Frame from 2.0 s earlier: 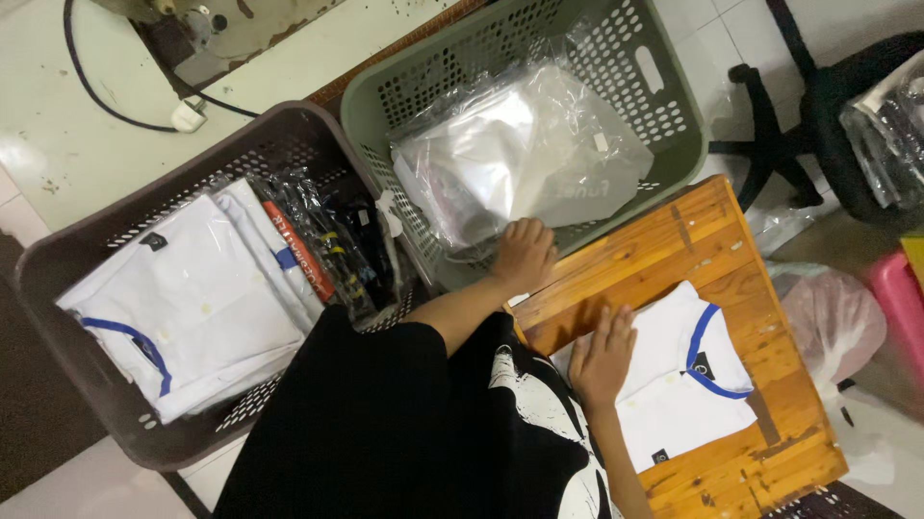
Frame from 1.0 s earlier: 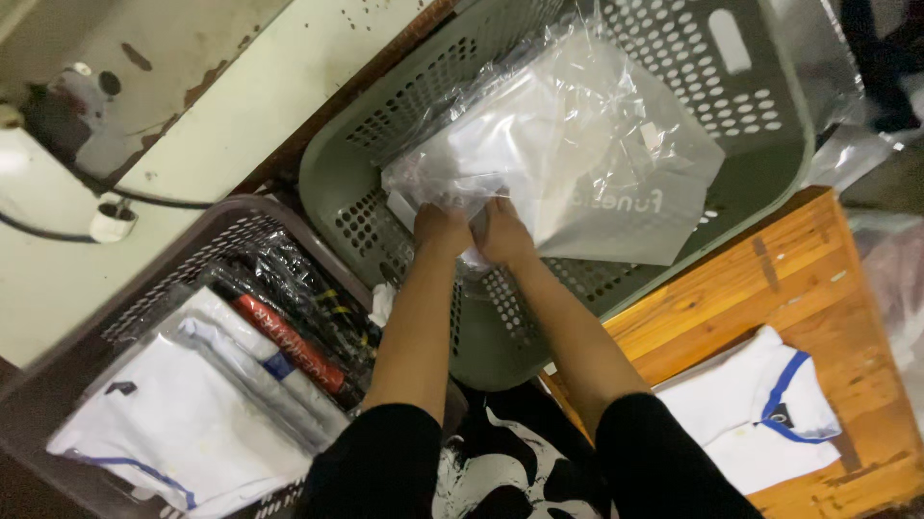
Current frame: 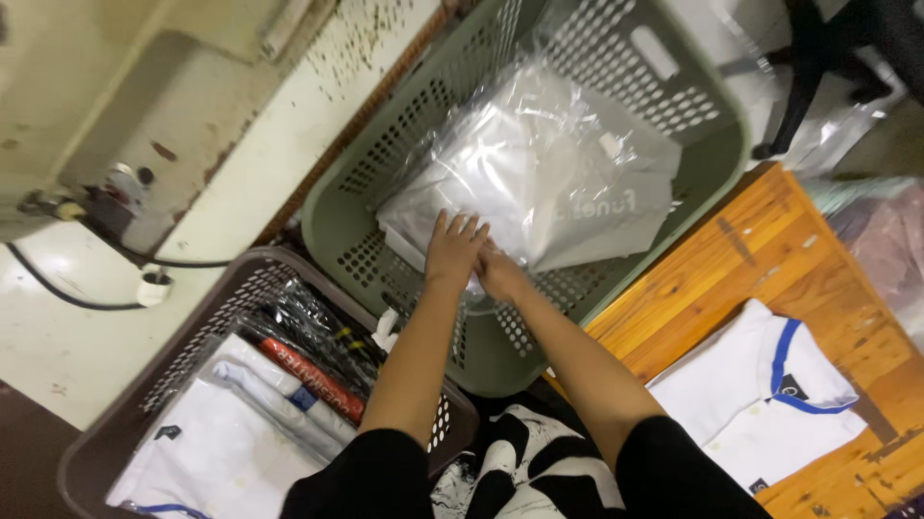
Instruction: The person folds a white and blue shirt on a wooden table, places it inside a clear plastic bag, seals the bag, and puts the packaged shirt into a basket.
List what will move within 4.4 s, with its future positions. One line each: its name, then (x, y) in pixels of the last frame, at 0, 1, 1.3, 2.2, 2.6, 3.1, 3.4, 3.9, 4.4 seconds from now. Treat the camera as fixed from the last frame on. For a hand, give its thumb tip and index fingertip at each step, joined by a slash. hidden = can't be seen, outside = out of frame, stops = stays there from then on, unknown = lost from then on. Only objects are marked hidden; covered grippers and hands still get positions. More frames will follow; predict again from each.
clear plastic bag: (484, 187) (741, 448) (739, 446) (724, 428) (729, 429) (716, 393) (718, 390) stops
left hand: (472, 254)/(488, 227) outside outside (703, 438)/(668, 392) (688, 423)/(697, 413) (644, 405)/(639, 375) (659, 407)/(647, 393) (628, 395)/(629, 381) (630, 397)/(630, 383)
right hand: (471, 263)/(465, 246) (824, 514)/(841, 476) outside/(776, 499) outside outside (781, 492)/(788, 486) (781, 485)/(785, 479) (725, 514)/(730, 511) (722, 511)/(718, 507)

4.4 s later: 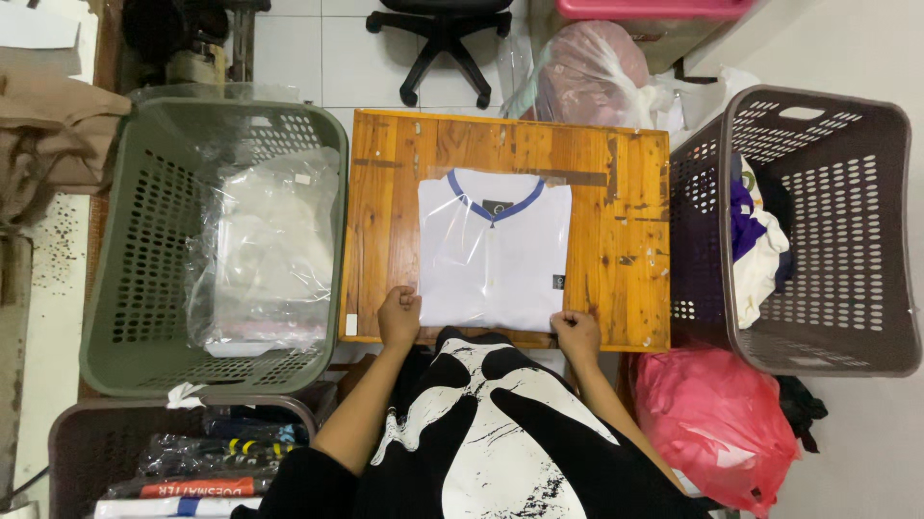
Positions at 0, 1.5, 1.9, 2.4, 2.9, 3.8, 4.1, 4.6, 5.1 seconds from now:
white and blue shirt: (492, 252) (550, 274) (592, 201) (495, 236) (467, 243) (488, 251) (479, 249) (470, 252) (469, 247)
clear plastic bag: (491, 248) (405, 244) (397, 164) stops
left hand: (417, 300)/(412, 293) (411, 298)/(409, 263) (493, 254)/(486, 237) (431, 259)/(429, 241) (405, 256)/(399, 248) (355, 265)/(347, 258) (333, 263)/(324, 256) (337, 270)/(323, 264) (329, 265)/(316, 255)
right hand: (553, 319)/(558, 319) (593, 302)/(602, 284) (641, 234)/(629, 203) (484, 301)/(489, 279) (478, 251)/(480, 233) (567, 270)/(571, 251) (641, 259)/(642, 253) (533, 250)/(546, 231) (572, 245)/(577, 226)

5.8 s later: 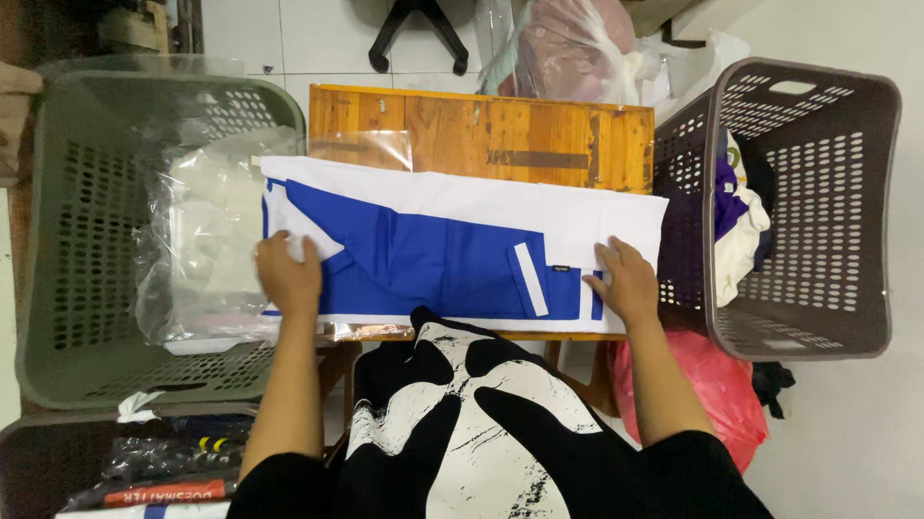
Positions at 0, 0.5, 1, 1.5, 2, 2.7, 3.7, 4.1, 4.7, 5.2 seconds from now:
white and blue shirt: (462, 248) (468, 252) (465, 254) (465, 252) (469, 245) (472, 236) (442, 256) (466, 243) (464, 237) (469, 244)
left hand: (309, 243)/(288, 237) (326, 235)/(320, 232) (321, 269)/(305, 256) (345, 220)/(332, 197) (390, 215)/(369, 182) (392, 224)/(377, 198) (375, 307)/(352, 225) (322, 247)/(317, 228) (353, 189)/(343, 148) (452, 277)/(456, 239)
right hand: (595, 273)/(605, 244) (626, 251)/(620, 245) (610, 280)/(600, 274) (597, 245)/(599, 222) (571, 225)/(592, 204) (562, 234)/(578, 206) (521, 385)/(497, 391) (646, 223)/(645, 209) (623, 221)/(637, 213) (649, 238)/(666, 235)

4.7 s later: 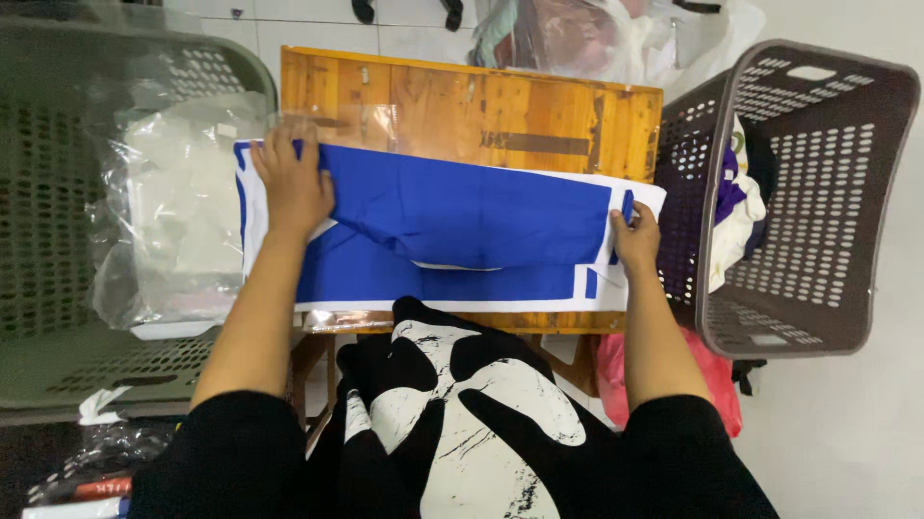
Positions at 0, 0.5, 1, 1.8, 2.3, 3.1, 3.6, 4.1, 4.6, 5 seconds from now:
white and blue shirt: (448, 228) (453, 236) (459, 233) (458, 236) (463, 239) (463, 236) stops
left hand: (324, 175)/(311, 128) (434, 272)/(439, 232) (432, 273)/(440, 240) (429, 274)/(438, 240) (435, 282)/(439, 245) (386, 242)/(363, 210) (370, 245)/(344, 228) (365, 252)/(334, 232) (359, 214)/(322, 184) (398, 252)/(390, 216)
right hand: (617, 212)/(631, 203) (642, 233)/(660, 231) (643, 259)/(651, 263) (630, 263)/(638, 267) (633, 250)/(667, 230) (582, 241)/(627, 227) (597, 226)/(612, 227) (595, 243)/(617, 227) (616, 237)/(644, 219) (540, 248)/(556, 218)

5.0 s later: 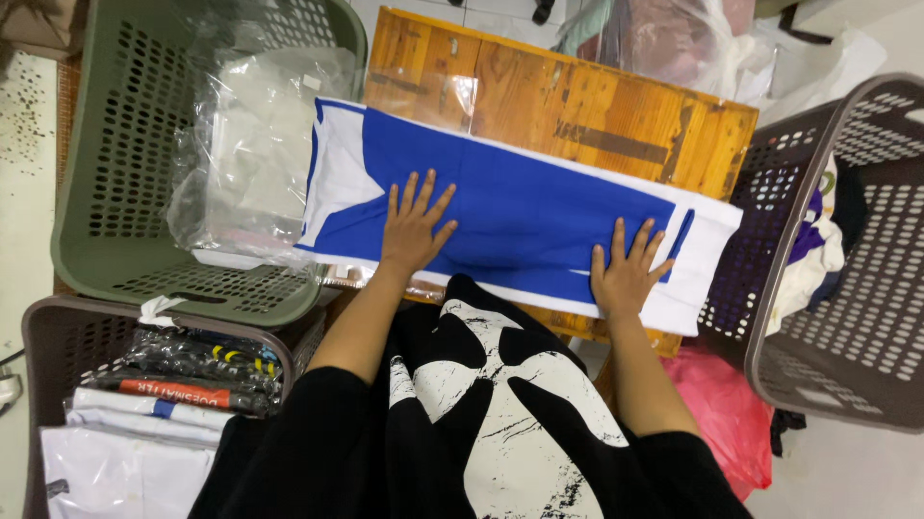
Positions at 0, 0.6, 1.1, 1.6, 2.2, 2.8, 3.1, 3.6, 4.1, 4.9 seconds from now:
white and blue shirt: (517, 216) (511, 214) (504, 224) (503, 230) (492, 227) (501, 235) (503, 241) (506, 252) (517, 223) (519, 197)
left hand: (455, 223)/(454, 187) (404, 221)/(389, 198) (420, 243)/(415, 234) (444, 265)/(437, 250) (431, 327)/(452, 329) (442, 315)/(459, 310) (442, 314)/(457, 310) (426, 238)/(417, 222) (430, 183)/(408, 141) (345, 83)/(338, 88)
right hand: (598, 248)/(620, 221) (606, 284)/(615, 283) (610, 279)/(630, 257) (537, 257)/(536, 240) (494, 307)/(496, 281) (572, 332)/(588, 314) (620, 326)/(621, 323) (627, 340)/(663, 323) (639, 236)/(670, 217) (643, 207)/(684, 195)

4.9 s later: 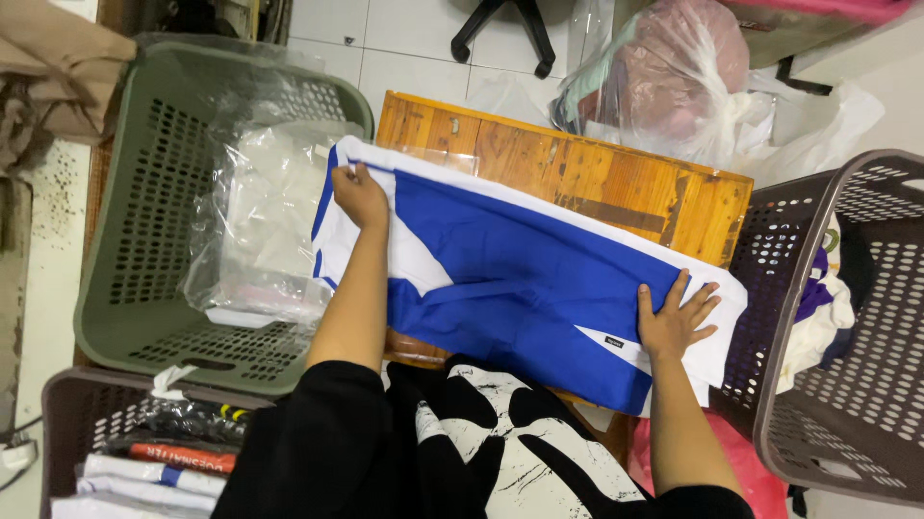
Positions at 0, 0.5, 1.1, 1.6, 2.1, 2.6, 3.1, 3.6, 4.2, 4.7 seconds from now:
white and blue shirt: (523, 274) (525, 263) (538, 266) (523, 282) (510, 300) (504, 288) (507, 299) (521, 294) (529, 273) (520, 269)
left hand: (358, 167)/(352, 172) (397, 163)/(391, 146) (399, 173)/(382, 141) (433, 346)/(438, 337) (390, 381)/(400, 378) (364, 369)/(365, 360) (387, 360)/(369, 369) (392, 335)/(379, 315) (424, 246)/(397, 211) (326, 284)/(310, 258)
right hand: (644, 286)/(685, 273) (654, 286)/(693, 270) (675, 260)/(711, 235) (624, 378)/(632, 368) (610, 420)/(611, 421) (676, 390)/(668, 411) (658, 459)/(664, 450) (735, 407)/(733, 410) (733, 338)/(745, 330) (526, 381)/(536, 372)

